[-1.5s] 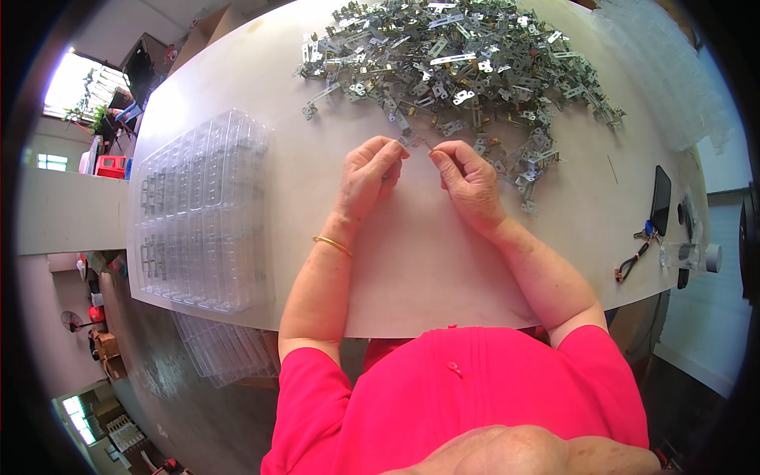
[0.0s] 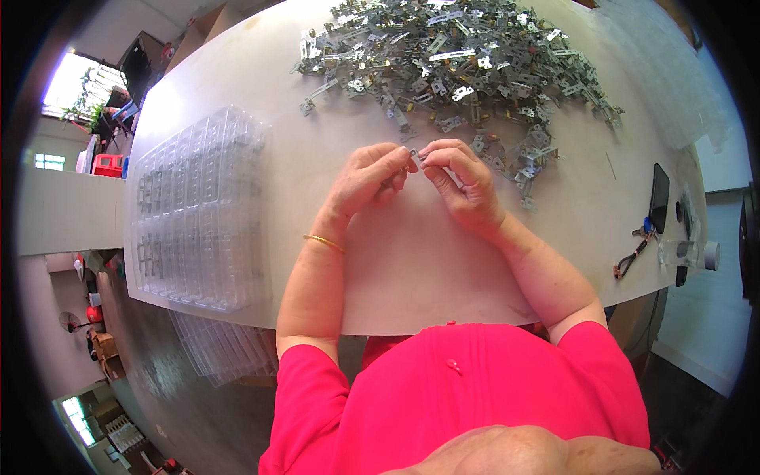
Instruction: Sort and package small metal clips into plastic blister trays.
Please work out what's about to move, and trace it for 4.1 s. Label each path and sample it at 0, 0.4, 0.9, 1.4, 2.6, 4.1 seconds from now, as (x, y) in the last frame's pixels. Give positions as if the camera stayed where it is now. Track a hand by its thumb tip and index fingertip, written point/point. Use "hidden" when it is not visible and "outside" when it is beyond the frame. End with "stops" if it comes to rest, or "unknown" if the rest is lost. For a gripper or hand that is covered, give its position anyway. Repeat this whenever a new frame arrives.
small slotted metal clip: (412, 158) (411, 144) (388, 135) (406, 144) (427, 167) (425, 165)
thin metal pin tool: (418, 152) (420, 152) (423, 152) (423, 147) (439, 141) (422, 150)
left hand: (398, 144)/(411, 169) (385, 148)/(404, 126) (381, 136)/(394, 149) (399, 146)/(404, 161) (417, 165)/(413, 171) (413, 165)/(411, 172)
right hand: (428, 172)/(428, 166) (450, 145)/(444, 142) (432, 159)/(426, 154) (432, 159)/(426, 160) (439, 153)/(438, 151) (436, 154)/(425, 155)

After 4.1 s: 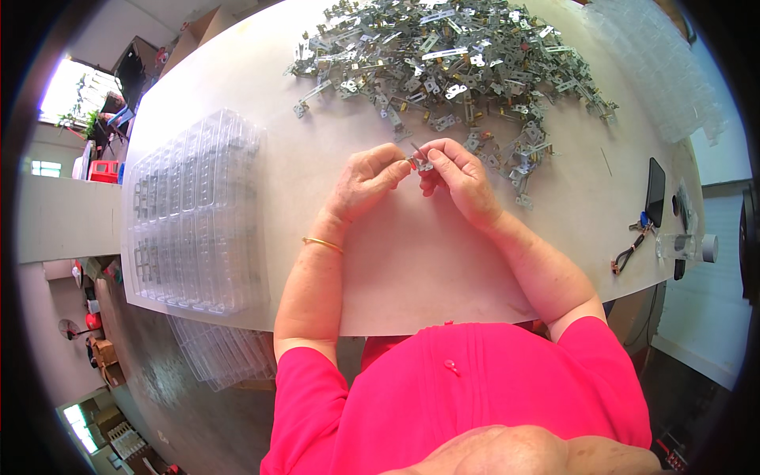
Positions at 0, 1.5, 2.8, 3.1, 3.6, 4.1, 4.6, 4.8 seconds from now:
small slotted metal clip: (420, 164) (407, 136) (340, 130) (350, 125) (248, 126) (148, 250) (165, 241) hidden
left hand: (408, 164)/(406, 171) (404, 155)/(400, 150) (351, 132)/(335, 137) (353, 127)/(341, 136) (247, 140)/(240, 150) (150, 251)/(151, 262) (160, 246)/(160, 256) (155, 245)/(154, 254)

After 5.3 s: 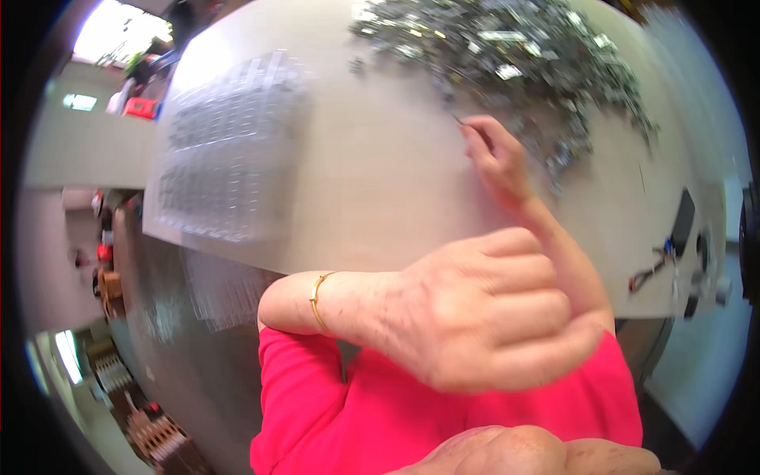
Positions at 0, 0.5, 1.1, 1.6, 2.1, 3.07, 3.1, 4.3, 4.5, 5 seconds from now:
small slotted metal clip: hidden hidden hidden hidden (536, 66) (437, 99) (435, 99) (447, 104) (432, 98) (436, 106)
thin metal pin tool: (458, 120) (438, 119) (403, 164) (394, 163) (444, 147) (451, 96) (448, 96) (467, 94) (456, 104) (454, 106)
left hand: (537, 335)/(577, 312) (613, 340)/(638, 325) (572, 153)/(566, 150) (578, 150)/(576, 149) (538, 71)/(531, 78) (430, 100)/(435, 101) (428, 100)/(433, 100) (438, 112)/(443, 103) (422, 101)/(431, 99) (427, 109)/(433, 101)
right hand: (467, 132)/(465, 127) (460, 132)/(460, 129) (410, 195)/(411, 175) (402, 191)/(406, 171) (454, 154)/(455, 151) (458, 106)/(458, 104) (457, 106)/(457, 104) (469, 108)/(470, 102) (463, 110)/(463, 107) (460, 114)/(458, 111)

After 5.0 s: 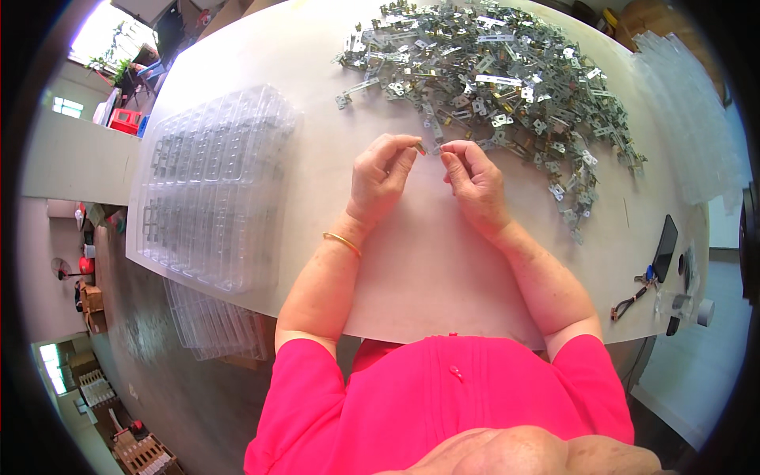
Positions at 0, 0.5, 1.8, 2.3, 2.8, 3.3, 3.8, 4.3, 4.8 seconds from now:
small slotted metal clip: (422, 148) (436, 164) (408, 145) (417, 148) (424, 158) (413, 146) (415, 148) (436, 167) (423, 160)
left hand: (412, 151)/(418, 143) (425, 166)/(427, 159) (395, 137)/(413, 137) (412, 149)/(423, 159) (426, 165)/(426, 165) (407, 146)/(419, 158) (410, 149)/(421, 159) (429, 172)/(428, 173) (430, 167)/(422, 167)

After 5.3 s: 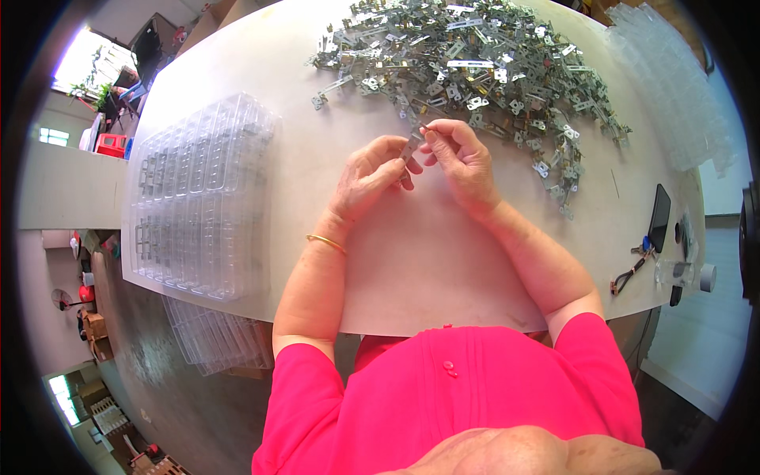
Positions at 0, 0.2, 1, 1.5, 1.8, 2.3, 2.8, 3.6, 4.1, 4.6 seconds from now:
small slotted metal clip: (411, 146) (399, 133) (416, 132) (429, 137) (412, 137) (197, 115) (156, 156) hidden hidden hidden
thin metal pin tool: (423, 128) (412, 138) hidden hidden (446, 115) (422, 131) (416, 139) (407, 149) (391, 163) (388, 161)
left hand: (402, 159)/(412, 147) (400, 151)/(400, 130) (401, 147)/(405, 126) (423, 158)/(415, 142) (413, 145)/(405, 139) (193, 144)/(192, 139) (155, 168)/(154, 172) (166, 153)/(163, 155) (317, 72)/(314, 66) (336, 96)/(329, 85)
right hand: (429, 137)/(425, 131) (422, 149)/(421, 143) (434, 139)/(431, 133) (447, 129)/(441, 124) (448, 129)/(443, 122) (427, 140)/(423, 134) (422, 148)/(419, 148) (415, 157)/(413, 155) (404, 169)/(402, 165) (399, 167)/(399, 163)

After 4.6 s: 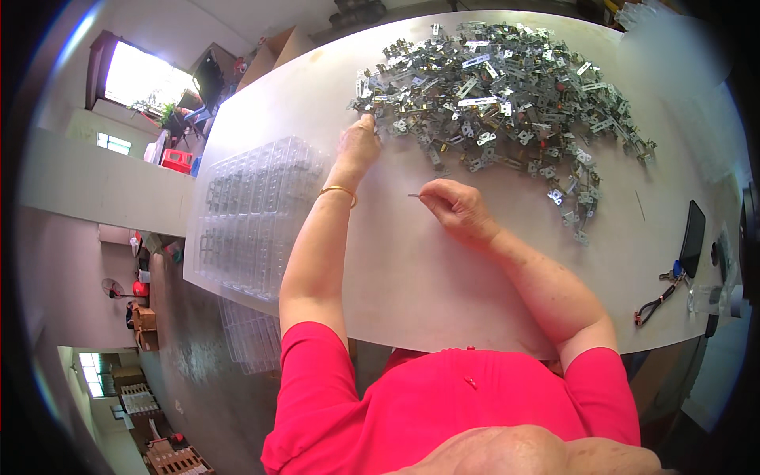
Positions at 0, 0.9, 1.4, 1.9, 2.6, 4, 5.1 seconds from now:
small slotted metal clip: (369, 120) (435, 174) (435, 176) (438, 181) (435, 177) (447, 195) (431, 177)
thin metal pin tool: (414, 195) (442, 174) (442, 176) (440, 177) (449, 170) (447, 179) (461, 163)
left hand: (376, 136)/(370, 126) (423, 170)/(432, 177) (423, 173)/(428, 179) (430, 182)/(430, 182) (424, 180)/(428, 183) (438, 195)/(435, 194) (410, 177)/(425, 154)
right hand: (424, 200)/(424, 197) (449, 179)/(447, 180) (448, 184)/(447, 183) (446, 187)/(446, 178) (451, 180)/(453, 177) (452, 182)/(446, 183) (465, 170)/(458, 170)

